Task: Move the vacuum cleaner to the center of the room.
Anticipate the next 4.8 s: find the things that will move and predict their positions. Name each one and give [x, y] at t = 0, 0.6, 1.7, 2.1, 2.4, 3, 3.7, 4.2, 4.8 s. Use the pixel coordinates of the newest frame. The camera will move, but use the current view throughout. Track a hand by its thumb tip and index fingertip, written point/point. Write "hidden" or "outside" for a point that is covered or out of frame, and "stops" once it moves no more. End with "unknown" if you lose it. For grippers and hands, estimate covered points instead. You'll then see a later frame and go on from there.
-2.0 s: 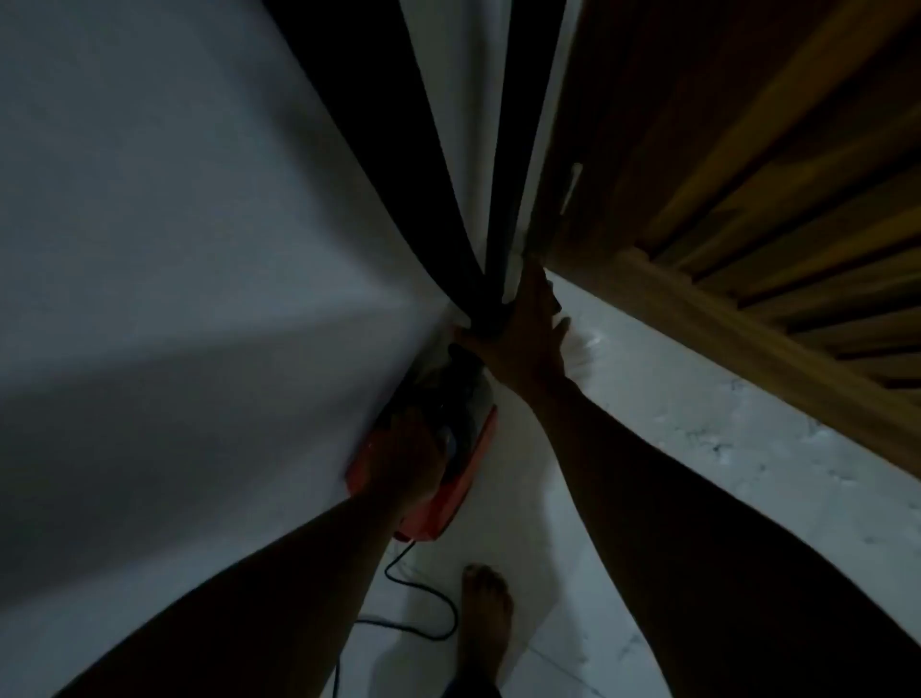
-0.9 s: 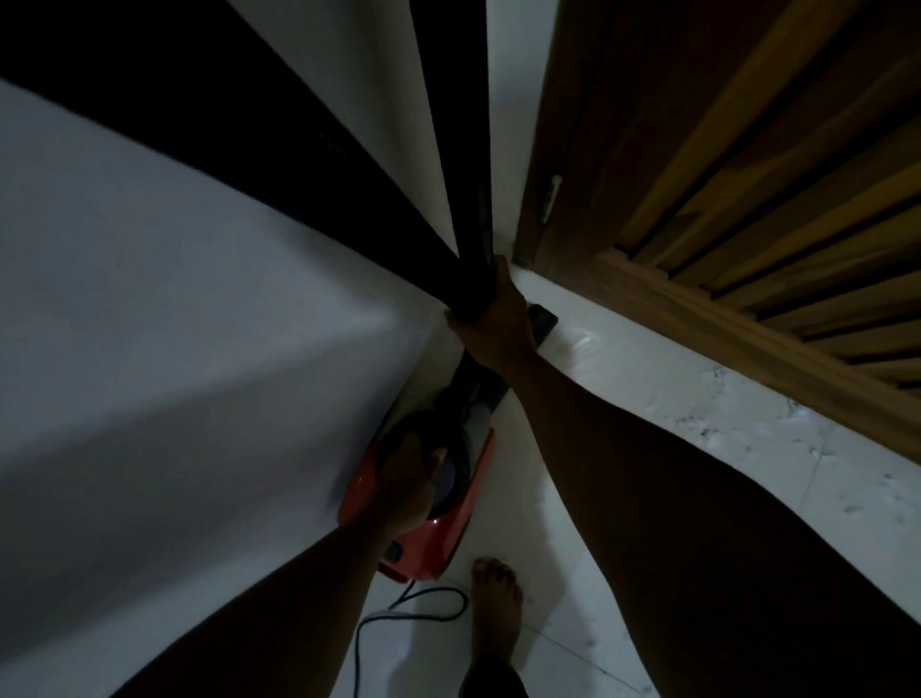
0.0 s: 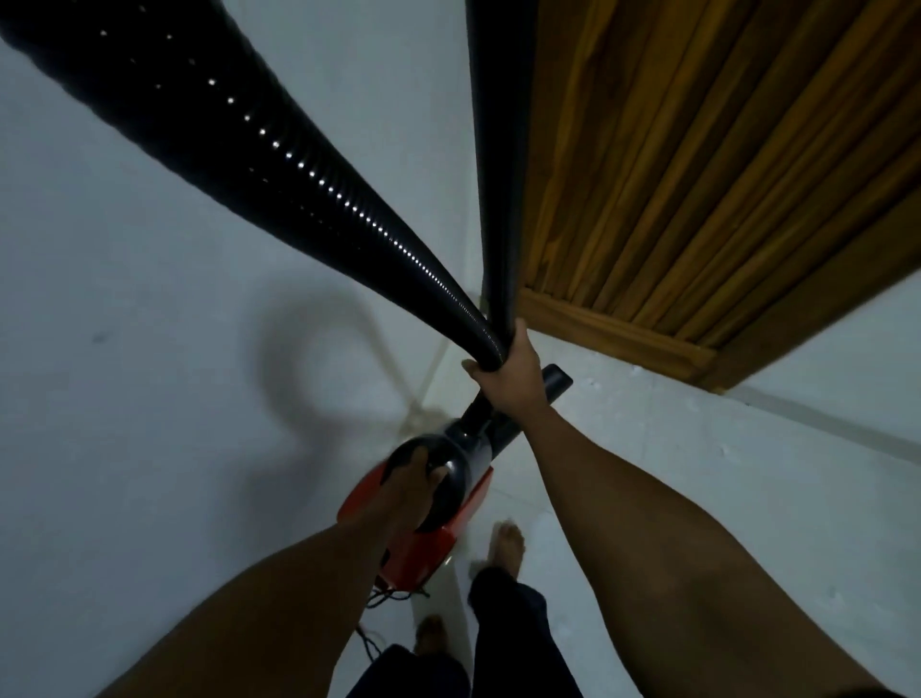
red and black vacuum cleaner body: [420, 501] outside outside outside outside outside stops
black vacuum wand with hose and floor nozzle: [501, 317] [494, 693] outside outside outside outside outside stops
left hand: [441, 465]/[427, 455] outside outside outside outside outside outside outside outside
right hand: [465, 365]/[493, 329] outside outside outside outside outside outside outside outside

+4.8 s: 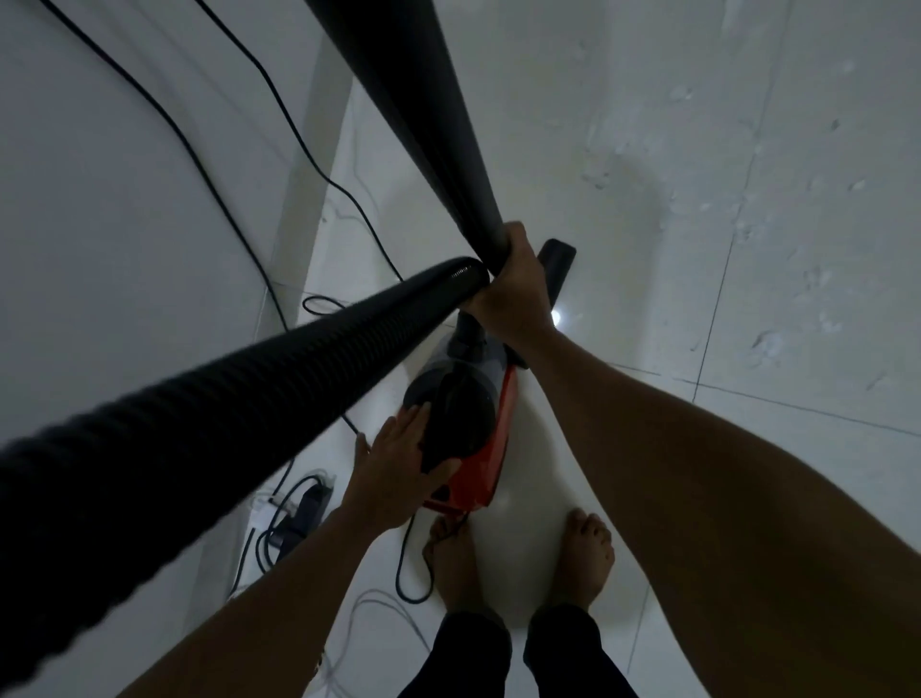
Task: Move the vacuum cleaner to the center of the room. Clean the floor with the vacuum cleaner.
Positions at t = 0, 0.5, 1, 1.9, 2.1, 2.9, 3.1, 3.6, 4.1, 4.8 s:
black vacuum wand with hose and floor nozzle: [489, 237] [476, 231] outside hidden hidden hidden hidden hidden hidden hidden
right hand: [452, 290]/[484, 252] [449, 305]/[477, 252] [375, 220]/[431, 52] unknown

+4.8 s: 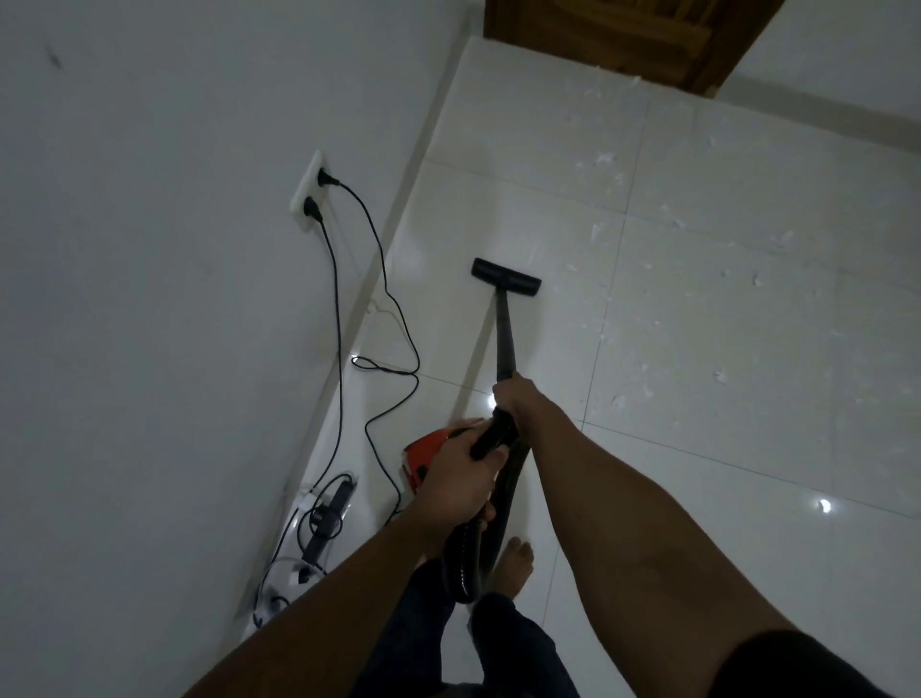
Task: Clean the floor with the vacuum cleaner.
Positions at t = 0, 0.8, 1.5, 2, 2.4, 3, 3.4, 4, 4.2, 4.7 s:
black vacuum wand with hose and floor nozzle: [505, 354] [560, 251] [607, 169] [577, 120] [557, 54] outside outside outside outside [577, 64]
left hand: [501, 446]/[503, 424] [582, 320]/[592, 304] [644, 210]/[639, 203] [597, 152]/[588, 154] [570, 72]/[578, 60] [552, 25]/[550, 11] [554, 39]/[534, 31] [541, 36]/[530, 36] [542, 39]/[537, 35] [561, 141]/[555, 133]
right hand: [498, 394]/[502, 389] [550, 303]/[550, 306] [594, 222]/[591, 227] [569, 168]/[571, 169] [542, 111]/[541, 115] [536, 51]/[535, 53] [530, 35]/[535, 39] [525, 39]/[542, 37] [528, 40]/[546, 35] [550, 128]/[569, 113]

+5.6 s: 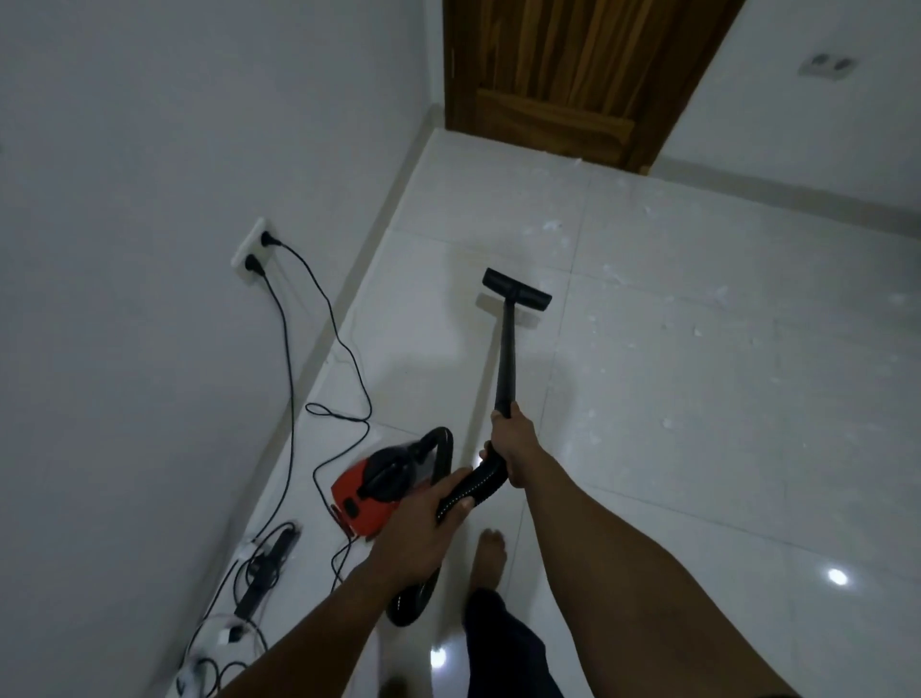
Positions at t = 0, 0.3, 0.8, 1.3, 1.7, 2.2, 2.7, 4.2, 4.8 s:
black vacuum wand with hose and floor nozzle: [507, 381] [477, 497] [456, 652] [466, 645] [515, 581] [584, 462] [578, 377] [540, 124] [541, 96]
left hand: [469, 496]/[477, 464] [412, 647]/[425, 601] outside outside outside/[488, 687] [601, 579]/[594, 545] [582, 458]/[581, 440] [530, 143]/[528, 143] [524, 119]/[525, 121]
right hand: [495, 413]/[505, 402] [459, 523]/[468, 509] [448, 673]/[452, 656] [457, 669]/[461, 657] [506, 615]/[508, 602] [573, 498]/[574, 487] [560, 419]/[565, 413] [529, 162]/[538, 166] [532, 132]/[542, 131]

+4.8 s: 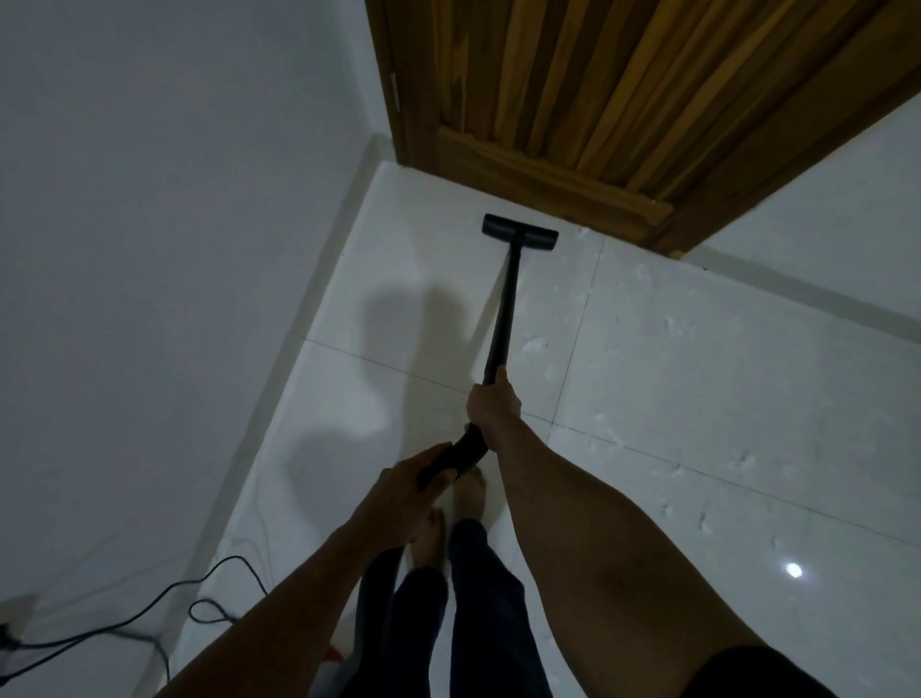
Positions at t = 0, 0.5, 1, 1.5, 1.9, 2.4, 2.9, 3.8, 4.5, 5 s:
black vacuum wand with hose and floor nozzle: [501, 338] [515, 306] [509, 394] [495, 673] outside outside outside outside outside outside
left hand: [449, 466]/[456, 437] [455, 428]/[457, 400] [430, 547]/[442, 504] outside outside outside outside outside outside outside
right hand: [482, 388]/[506, 363] [491, 355]/[515, 334] [482, 438]/[514, 410] [464, 692]/[503, 633] outside outside outside outside outside outside

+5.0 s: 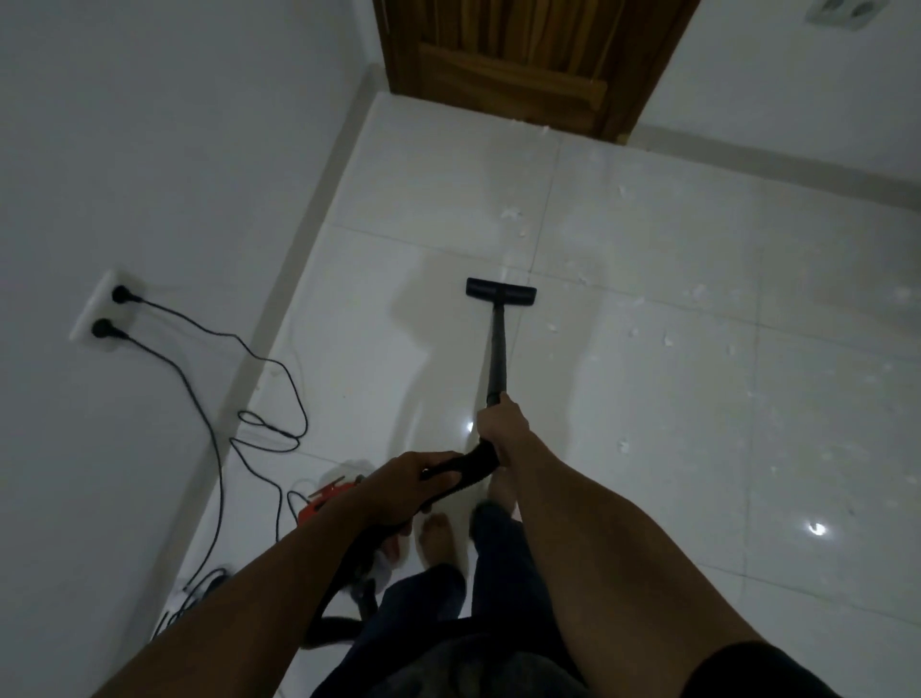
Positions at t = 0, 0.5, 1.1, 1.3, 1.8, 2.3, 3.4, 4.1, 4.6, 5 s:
black vacuum wand with hose and floor nozzle: [498, 367] [529, 219] [539, 106] [533, 78] [532, 56] [528, 51] [577, 130] [555, 377] [548, 613] outside
left hand: [462, 471]/[470, 455] [498, 290]/[497, 286] [506, 155]/[508, 155] [503, 126]/[504, 130] [495, 104]/[494, 106] [488, 95]/[488, 96] [545, 213]/[541, 208] [492, 513]/[502, 486] outside outside
right hand: [485, 420]/[501, 394] [516, 272]/[531, 256] [526, 152]/[540, 145] [520, 123]/[535, 117] [517, 97]/[535, 92] [514, 92]/[530, 88] [559, 189]/[576, 170] [528, 444]/[556, 402] [520, 669]/[551, 608] outside

